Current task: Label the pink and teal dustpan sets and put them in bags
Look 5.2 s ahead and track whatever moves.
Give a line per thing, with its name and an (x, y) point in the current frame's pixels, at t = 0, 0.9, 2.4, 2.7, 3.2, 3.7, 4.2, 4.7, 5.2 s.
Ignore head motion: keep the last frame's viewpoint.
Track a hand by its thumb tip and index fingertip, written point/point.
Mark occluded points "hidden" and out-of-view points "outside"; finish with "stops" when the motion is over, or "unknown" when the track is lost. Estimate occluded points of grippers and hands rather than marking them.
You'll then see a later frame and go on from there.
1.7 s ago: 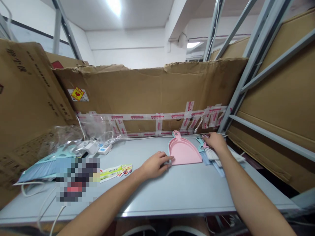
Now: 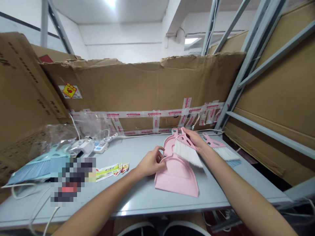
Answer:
pink dustpan: (176, 176) (157, 159) (159, 150) stops
pink brush with white bristles: (187, 149) (170, 163) (159, 154) stops
left hand: (163, 163)/(165, 152) (157, 147)/(156, 138) (158, 145)/(159, 141) stops
right hand: (180, 128)/(181, 130) (168, 141)/(169, 137) (160, 145)/(160, 144) stops

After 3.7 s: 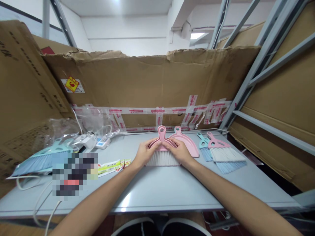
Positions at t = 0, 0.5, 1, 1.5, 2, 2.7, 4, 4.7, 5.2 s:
pink dustpan: (162, 149) (162, 149) (163, 149) (162, 150) (158, 148) (150, 146) (123, 146) stops
pink dustpan: (188, 146) (188, 146) (188, 146) (188, 146) (188, 146) (188, 146) (188, 146) (182, 146) (181, 143)
pink brush with white bristles: (162, 152) (162, 152) (163, 153) (162, 154) (158, 151) (151, 145) (123, 147) stops
left hand: (161, 142)/(163, 139) (161, 143)/(163, 138) (161, 143)/(162, 139) (161, 143)/(162, 140) (157, 140)/(158, 138) (168, 162)/(169, 144) (142, 147)/(143, 143) (163, 159)/(166, 152) (162, 152)/(164, 150)
right hand: (163, 143)/(162, 142) (163, 143)/(162, 141) (163, 143)/(163, 142) (162, 143)/(163, 143) (162, 145)/(163, 140) (163, 143)/(162, 138) (164, 143)/(164, 140) (186, 136)/(186, 135) (187, 132)/(186, 134)

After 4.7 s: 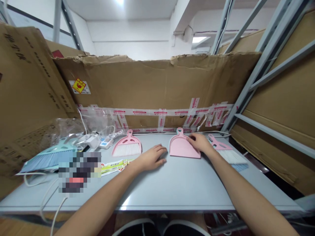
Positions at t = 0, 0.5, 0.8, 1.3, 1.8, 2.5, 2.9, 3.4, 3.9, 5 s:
pink dustpan: (184, 147) (184, 144) (174, 152) (165, 162) (165, 162) (162, 161) (161, 162) (170, 170) stops
pink brush with white bristles: (225, 151) (225, 151) (225, 151) (225, 151) (219, 152) (187, 166) (170, 170) stops
left hand: (165, 160)/(169, 153) (165, 152)/(167, 150) (161, 142)/(165, 144) (164, 146)/(163, 150) (162, 147)/(161, 149) (161, 145)/(163, 144) (167, 149)/(168, 144) (172, 153)/(169, 157) (173, 152)/(166, 158) (174, 154)/(167, 160)
right hand: (188, 138)/(188, 137) (189, 134)/(188, 135) (179, 139)/(178, 141) (191, 131)/(191, 134) (210, 134)/(211, 135) (181, 139)/(180, 138) (173, 146)/(171, 141) (170, 142)/(172, 142) (169, 143)/(168, 140) (168, 145)/(169, 142)

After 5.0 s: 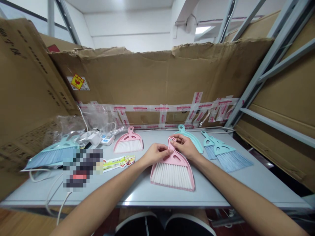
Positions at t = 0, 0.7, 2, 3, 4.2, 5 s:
pink dustpan: (128, 142) (128, 142) (128, 142) (128, 142) (120, 142) (123, 142)
pink dustpan: (172, 169) (174, 171) (159, 140) (158, 140) (153, 142) (154, 143)
pink brush with white bristles: (129, 142) (129, 142) (129, 142) (129, 142) (121, 142) (124, 141)
pink brush with white bristles: (172, 167) (173, 168) (159, 138) (157, 140) (153, 141) (153, 143)
teal dustpan: (190, 139) (190, 139) (190, 139) (190, 139) (190, 139) (185, 143)
left hand: (175, 150)/(168, 157) (176, 153)/(171, 158) (155, 135)/(150, 129) (145, 137)/(144, 138) (141, 137)/(140, 140) (146, 136)/(145, 135)
right hand: (169, 141)/(170, 139) (170, 141)/(171, 141) (170, 142)/(169, 133) (168, 148)/(168, 142) (166, 155)/(163, 156) (188, 133)/(186, 132)

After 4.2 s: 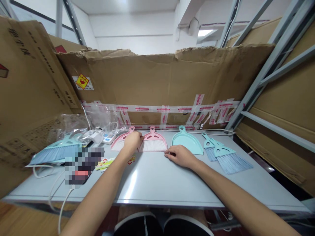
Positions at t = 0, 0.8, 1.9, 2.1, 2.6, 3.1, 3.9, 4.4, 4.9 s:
teal dustpan: (187, 142) (186, 144) (184, 141) (181, 144) (174, 151) (172, 150) (171, 150) (169, 149) (182, 157)
teal brush with blue bristles: (228, 156) (228, 156) (228, 156) (228, 156) (228, 156) (232, 157) (205, 158) (204, 164) (183, 162)
left hand: (142, 137)/(141, 140) (147, 136)/(146, 135) (166, 151)/(162, 139) (163, 141)/(166, 138) (165, 144)/(167, 139) (164, 143)/(167, 137) (163, 145)/(166, 137) (160, 143)/(165, 136) (172, 147)/(174, 150)
right hand: (166, 155)/(164, 156) (188, 134)/(187, 133) (189, 131)/(188, 132) (184, 133)/(183, 134) (186, 130)/(185, 136) (205, 138)/(206, 137) (192, 136)/(195, 135) (191, 139)/(190, 139) (177, 139)/(176, 137)

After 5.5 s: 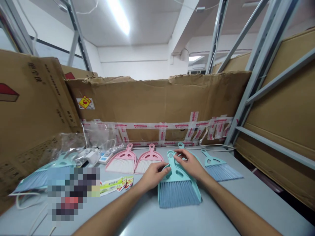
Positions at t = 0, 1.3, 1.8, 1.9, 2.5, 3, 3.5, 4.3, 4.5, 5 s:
teal dustpan: (178, 182) (171, 180) (171, 178) (170, 177) (182, 182) (187, 170) (185, 161) stops
teal dustpan: (187, 151) (187, 151) (187, 151) (187, 151) (193, 157) (209, 150) (190, 164) (177, 184) (175, 180) (173, 188)
teal brush with blue bristles: (178, 184) (170, 178) (170, 178) (170, 177) (183, 180) (187, 170) (184, 161) stops
teal brush with blue bristles: (218, 167) (218, 167) (218, 167) (218, 167) (218, 167) (218, 167) (218, 167) (211, 173) (214, 177) (181, 184)
left hand: (172, 168)/(172, 171) (168, 163)/(167, 166) (167, 163)/(166, 166) (167, 163)/(166, 164) (180, 194)/(181, 169) (183, 187)/(186, 178) (169, 159)/(171, 154) (170, 164)/(170, 160) (167, 162)/(167, 158) (174, 167)/(174, 163)
right hand: (173, 156)/(173, 153) (168, 165)/(169, 164) (173, 156)/(172, 161) (178, 152)/(176, 156) (198, 147)/(195, 147) (217, 140)/(214, 139) (189, 148)/(187, 147) (199, 156)/(202, 157) (198, 157)/(201, 158) (176, 157)/(177, 152)

